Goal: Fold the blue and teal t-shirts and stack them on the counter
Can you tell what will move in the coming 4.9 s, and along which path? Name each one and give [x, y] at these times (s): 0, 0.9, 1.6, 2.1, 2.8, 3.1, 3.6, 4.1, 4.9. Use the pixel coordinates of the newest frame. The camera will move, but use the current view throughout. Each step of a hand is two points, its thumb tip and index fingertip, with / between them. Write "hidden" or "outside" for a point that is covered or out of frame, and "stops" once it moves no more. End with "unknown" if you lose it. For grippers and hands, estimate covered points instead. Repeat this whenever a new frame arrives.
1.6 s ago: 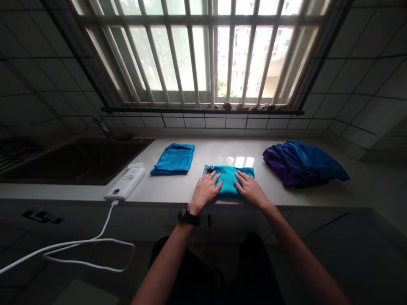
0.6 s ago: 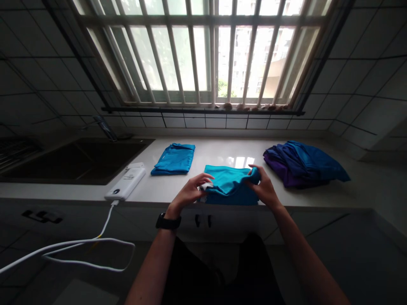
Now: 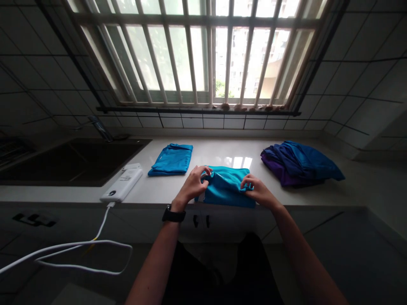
teal t-shirt: [228, 186] [232, 182] [223, 179] [172, 157] [166, 159] stops
blue t-shirt with chest logos: [310, 159] [310, 159] [310, 159] [310, 159] [310, 159] [310, 159] [310, 159] [307, 159] [306, 145]
left hand: [206, 181]/[213, 176] [226, 177]/[229, 170] [222, 177]/[213, 173] [167, 161]/[162, 162] [227, 180]/[226, 182] [225, 182]/[223, 185] stops
right hand: [242, 191]/[241, 190] [244, 173]/[240, 166] [230, 177]/[241, 168] [230, 178]/[225, 175] [232, 177]/[231, 171] [231, 176]/[233, 171] [266, 158]/[263, 152] [295, 155]/[306, 151] [323, 117]/[314, 129]

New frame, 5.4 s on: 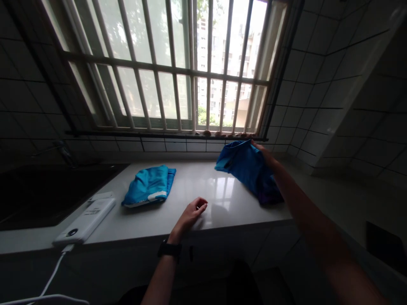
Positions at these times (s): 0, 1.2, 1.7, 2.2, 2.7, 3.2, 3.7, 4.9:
blue t-shirt with chest logos: hidden [219, 190] [212, 192] [205, 198] [206, 195] [212, 192] [212, 196] [207, 204]
left hand: [208, 205]/[206, 205] [187, 191]/[186, 195] [208, 199]/[206, 187] [177, 180]/[178, 179] [163, 181]/[166, 178] [193, 187]/[188, 173] [195, 188]/[195, 190] [205, 206]/[205, 205]

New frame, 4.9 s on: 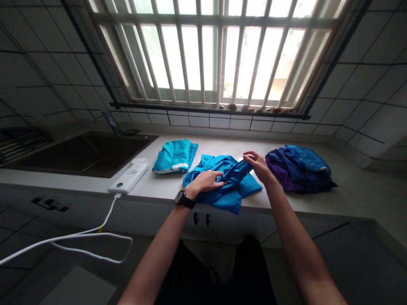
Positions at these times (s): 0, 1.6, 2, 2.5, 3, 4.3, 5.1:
blue t-shirt with chest logos: [225, 180] [221, 165] [223, 163] [225, 165] [221, 165] [226, 171] [224, 189]
left hand: [222, 182]/[223, 181] [191, 141]/[190, 145] [204, 138]/[204, 137] [198, 184]/[205, 176] [209, 178]/[203, 163] [210, 184]/[216, 179] [211, 167]/[207, 174]
right hand: [241, 156]/[242, 155] [273, 144]/[273, 142] [256, 147]/[258, 145] [234, 191]/[237, 191] [239, 168]/[235, 170] [242, 203]/[238, 186] [271, 175]/[255, 187]

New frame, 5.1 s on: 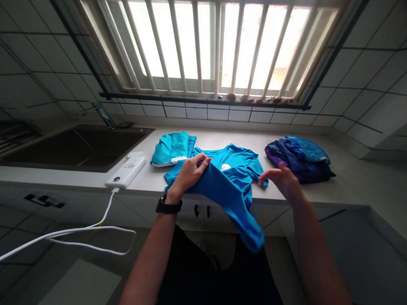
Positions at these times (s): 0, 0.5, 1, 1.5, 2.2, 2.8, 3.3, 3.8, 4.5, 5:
blue t-shirt with chest logos: [225, 180] [218, 184] [222, 183] [222, 182] [221, 181] stops
left hand: [212, 158]/[207, 166] [199, 176]/[197, 172] [202, 161]/[203, 162] [178, 164]/[177, 167] [210, 157]/[210, 152] stops
right hand: [272, 165]/[256, 178] [234, 162]/[235, 158] [233, 155]/[232, 150] [233, 153]/[232, 150] [237, 154]/[235, 150] [252, 150]/[247, 144] [241, 152]/[242, 150] [253, 153]/[249, 148] [266, 164]/[268, 160] [289, 155]/[281, 160]

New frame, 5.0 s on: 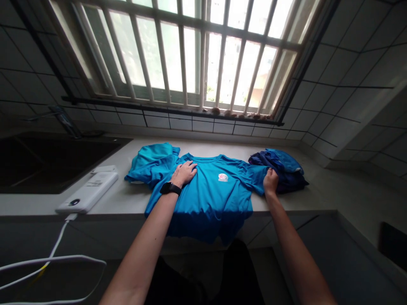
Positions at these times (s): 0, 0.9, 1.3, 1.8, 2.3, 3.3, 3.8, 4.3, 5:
left hand: [195, 170]/[197, 165] [194, 170]/[198, 166] [194, 170]/[197, 165] [194, 170]/[198, 165] [194, 169]/[197, 165] [149, 177]/[138, 179] [128, 153]/[130, 160] [143, 167]/[136, 162] [190, 191]/[192, 185]
right hand: [271, 167]/[264, 172] [237, 176]/[235, 182] [232, 174]/[230, 171] [229, 184]/[233, 181] [227, 172]/[227, 181] [223, 173]/[223, 167] unknown

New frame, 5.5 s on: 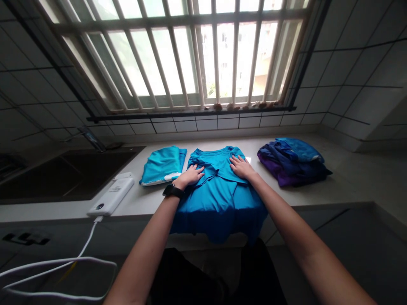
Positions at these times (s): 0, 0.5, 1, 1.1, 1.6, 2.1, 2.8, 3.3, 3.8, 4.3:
blue t-shirt with chest logos: [218, 191] [217, 190] [218, 192] [218, 192] [219, 192] [218, 196] [216, 198] [222, 195] [226, 185] [225, 182]
left hand: [203, 174]/[204, 169] [196, 163]/[194, 158] [199, 151]/[196, 156] [202, 154]/[197, 156] [204, 157]/[203, 158] [177, 142]/[192, 154] [206, 181]/[206, 174] [208, 184]/[209, 175] [208, 171]/[206, 164] [195, 157]/[199, 155]
right hand: [231, 165]/[229, 159] [234, 154]/[233, 154] [235, 153]/[238, 152] [234, 154]/[240, 150] [233, 158]/[237, 156] [251, 135]/[238, 147] [219, 178]/[225, 178] [230, 179]/[230, 169] [232, 170]/[231, 162] [246, 152]/[243, 150]

